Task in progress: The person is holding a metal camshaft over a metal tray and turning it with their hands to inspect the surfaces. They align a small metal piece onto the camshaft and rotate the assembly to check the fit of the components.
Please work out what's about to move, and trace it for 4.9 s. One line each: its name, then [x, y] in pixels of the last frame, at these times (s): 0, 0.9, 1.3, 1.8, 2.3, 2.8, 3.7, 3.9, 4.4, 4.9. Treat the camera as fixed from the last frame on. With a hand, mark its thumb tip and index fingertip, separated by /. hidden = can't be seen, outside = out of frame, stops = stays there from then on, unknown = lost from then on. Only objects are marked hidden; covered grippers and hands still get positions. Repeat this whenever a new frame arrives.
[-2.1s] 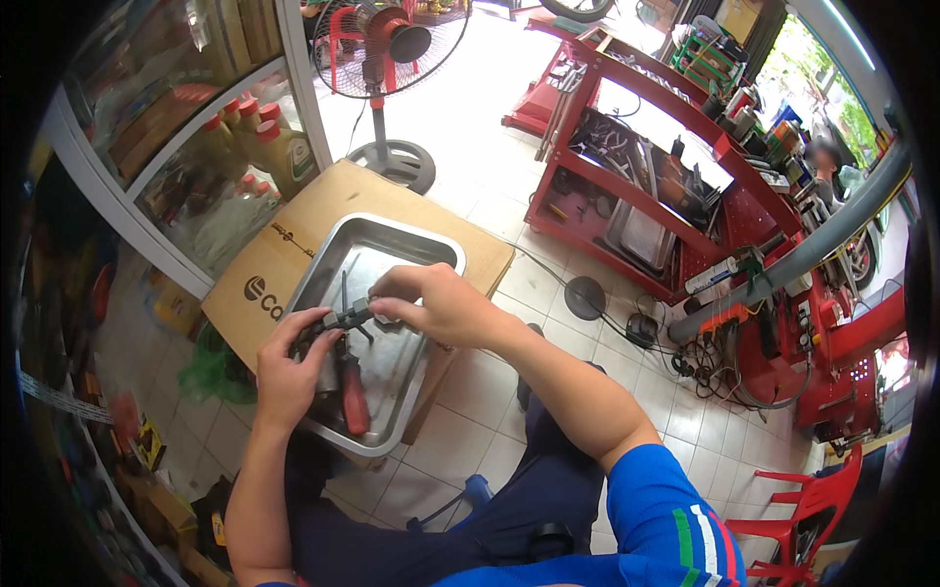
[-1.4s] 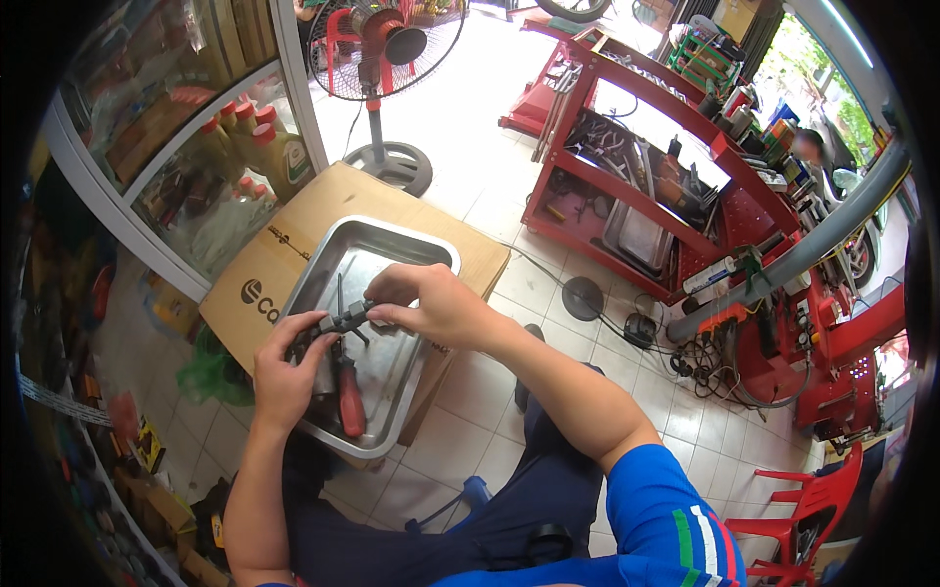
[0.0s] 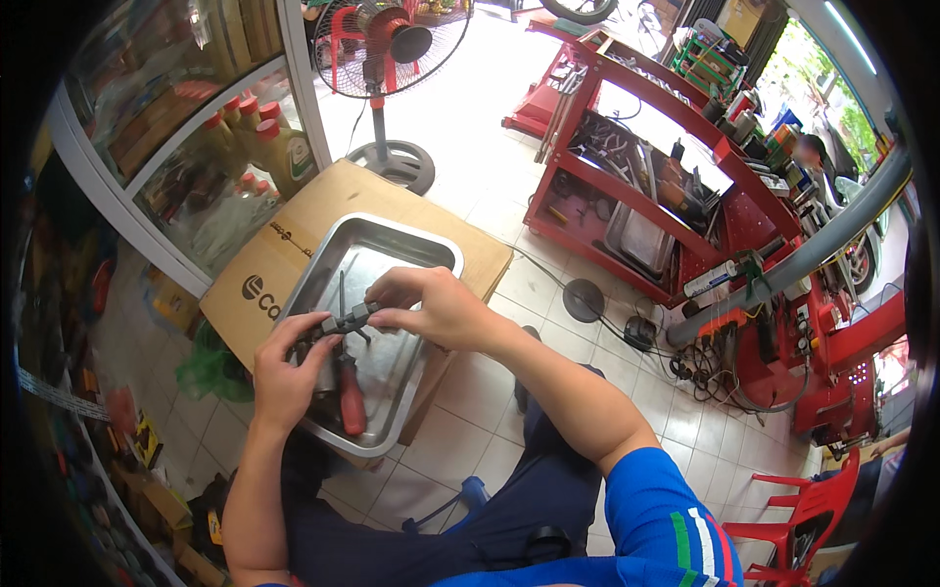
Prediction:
right hand: [373, 320]/[377, 304] [379, 320]/[378, 298] [381, 317]/[379, 295] [380, 316]/[381, 298] [381, 317]/[382, 295] [382, 316]/[383, 295] [386, 314]/[393, 292] [388, 311]/[395, 294] [384, 316]/[389, 296] [378, 320]/[380, 305]

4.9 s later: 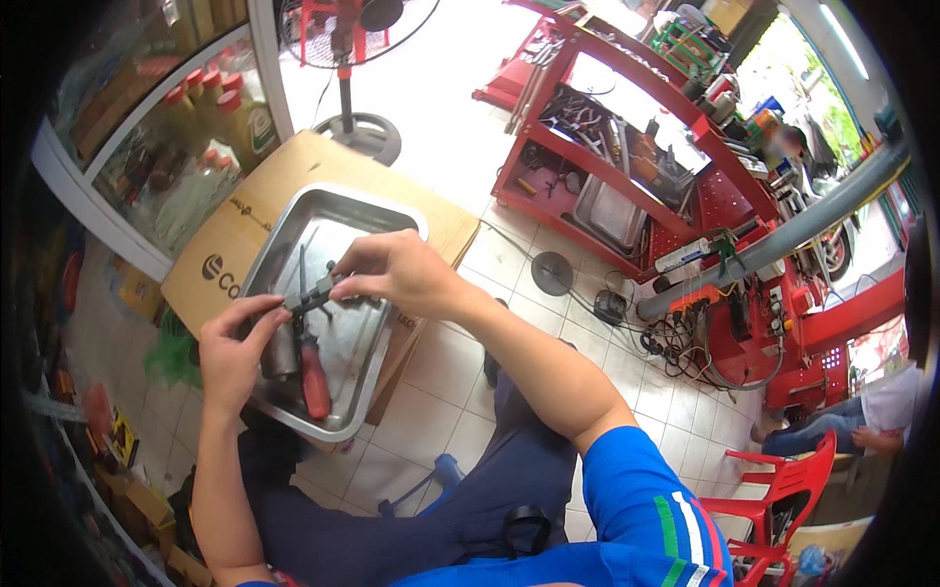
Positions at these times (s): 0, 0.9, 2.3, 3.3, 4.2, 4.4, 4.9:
dark metal camshaft with grey lobes: [308, 296] [305, 300] [310, 292] [303, 269] [309, 262] stops
dark metal camshaft with grey lobes: [350, 303] [350, 303] [350, 303] hidden [354, 266] [364, 242] [305, 292]
left hand: [278, 317]/[278, 304] [284, 321]/[278, 302] [293, 302]/[292, 284] [274, 319]/[258, 290] [293, 320]/[277, 292] [298, 316]/[282, 288] [294, 287]/[291, 263]
right hand: [339, 295]/[342, 280] [332, 295]/[339, 284] [345, 280]/[349, 264] [306, 253]/[331, 259] [364, 286]/[370, 260] [366, 274]/[371, 241] [319, 318]/[302, 266]

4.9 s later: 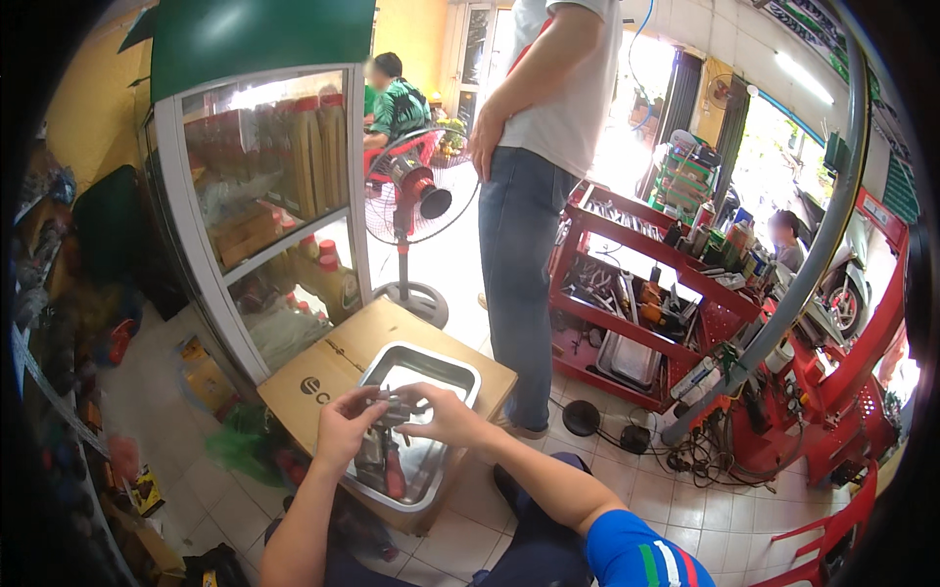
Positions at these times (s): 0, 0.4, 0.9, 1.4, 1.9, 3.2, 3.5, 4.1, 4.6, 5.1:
dark metal camshaft with grey lobes: [394, 411] [395, 411] [405, 423] [408, 430] [421, 418] [405, 425] [402, 426] [407, 419] stops
left hand: [383, 408]/[380, 393] [376, 410]/[378, 398] [379, 418]/[375, 392] [384, 411]/[388, 399] [395, 418]/[398, 416] [376, 414]/[380, 436] [373, 410]/[374, 440] [383, 422]/[383, 417] stops
right hand: [400, 431]/[389, 395] [405, 412]/[399, 411] [412, 427]/[409, 420] [417, 435]/[415, 422] [430, 426]/[429, 415] [416, 434]/[415, 416] [416, 435]/[415, 416] [417, 428]/[416, 411] stops

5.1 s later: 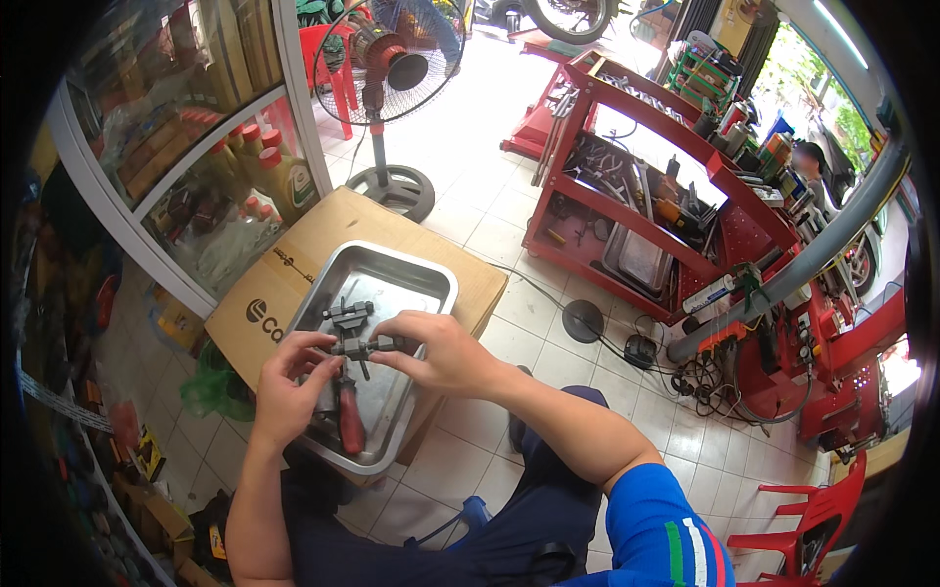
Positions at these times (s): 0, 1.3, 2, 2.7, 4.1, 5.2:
left hand: [335, 362]/[332, 340] [335, 359]/[338, 354] [338, 362]/[338, 350] [340, 364]/[335, 345] [354, 364]/[349, 338] [353, 368]/[351, 344]
right hand: [377, 362]/[379, 338] [376, 366]/[374, 340] [375, 367]/[375, 343] [378, 365]/[376, 341] [390, 336]/[389, 320] [382, 337]/[391, 349]

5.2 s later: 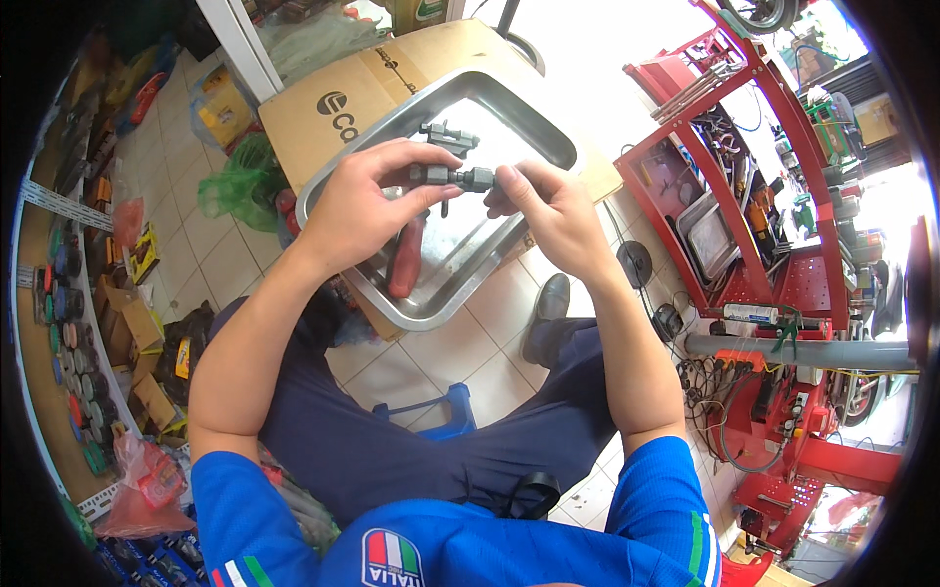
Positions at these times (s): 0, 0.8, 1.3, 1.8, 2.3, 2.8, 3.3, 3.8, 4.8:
dark metal camshaft with grey lobes: [457, 178] [454, 180] [453, 178] [455, 178] [441, 175] [437, 181] [436, 178] [441, 179] [443, 190]
left hand: [441, 196]/[450, 168] [441, 198]/[450, 170] [438, 197]/[449, 170] [439, 196]/[446, 171] [423, 192]/[430, 165] [430, 199]/[435, 173] [427, 197]/[431, 170] [425, 194]/[431, 169] [423, 204]/[430, 171]
right hand: [496, 175]/[491, 193] [494, 179]/[497, 189] [499, 176]/[500, 183] [492, 192]/[505, 170] [481, 187]/[492, 178] [475, 187]/[485, 193] [484, 182]/[491, 184] [482, 192]/[489, 174] [457, 216]/[468, 178]

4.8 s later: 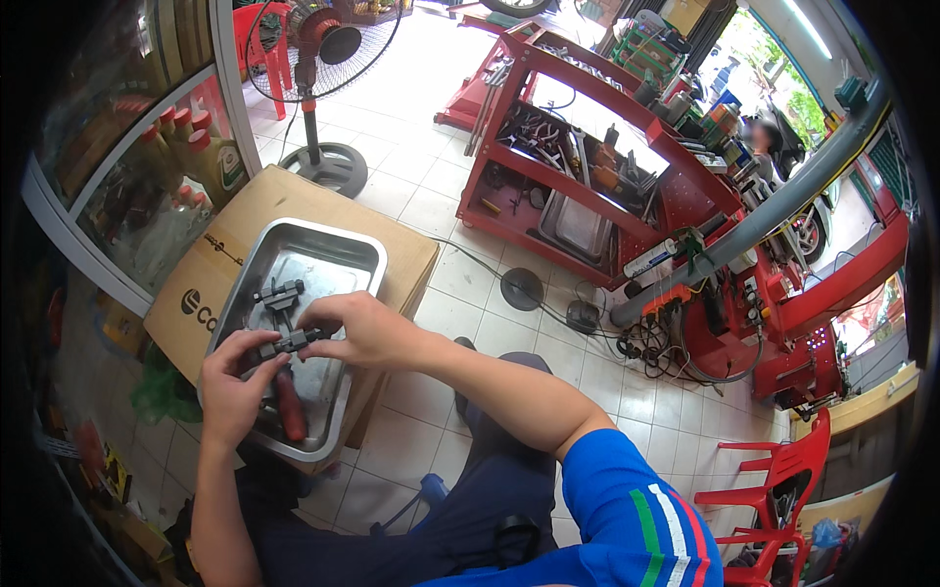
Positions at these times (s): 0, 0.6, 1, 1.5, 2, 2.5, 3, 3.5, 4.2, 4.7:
dark metal camshaft with grey lobes: [288, 343] [286, 332] [290, 332] [290, 334] [289, 343] [291, 332] [295, 329] [293, 336] [293, 340] [297, 325]
left hand: [281, 360]/[273, 333] [265, 347]/[259, 326] [263, 345]/[256, 326] [259, 349]/[244, 307] [264, 346]/[252, 307] [262, 343]/[256, 307] [276, 349]/[257, 306] [263, 342]/[259, 310] [258, 340]/[259, 307] [267, 343]/[247, 299]
right hand: [306, 359]/[302, 323] [301, 345]/[297, 321] [300, 344]/[298, 319] [301, 342]/[299, 319] [301, 350]/[298, 325] [304, 344]/[303, 320] [308, 337]/[307, 314] [307, 344]/[305, 321] [307, 350]/[304, 325] [309, 335]/[310, 313]

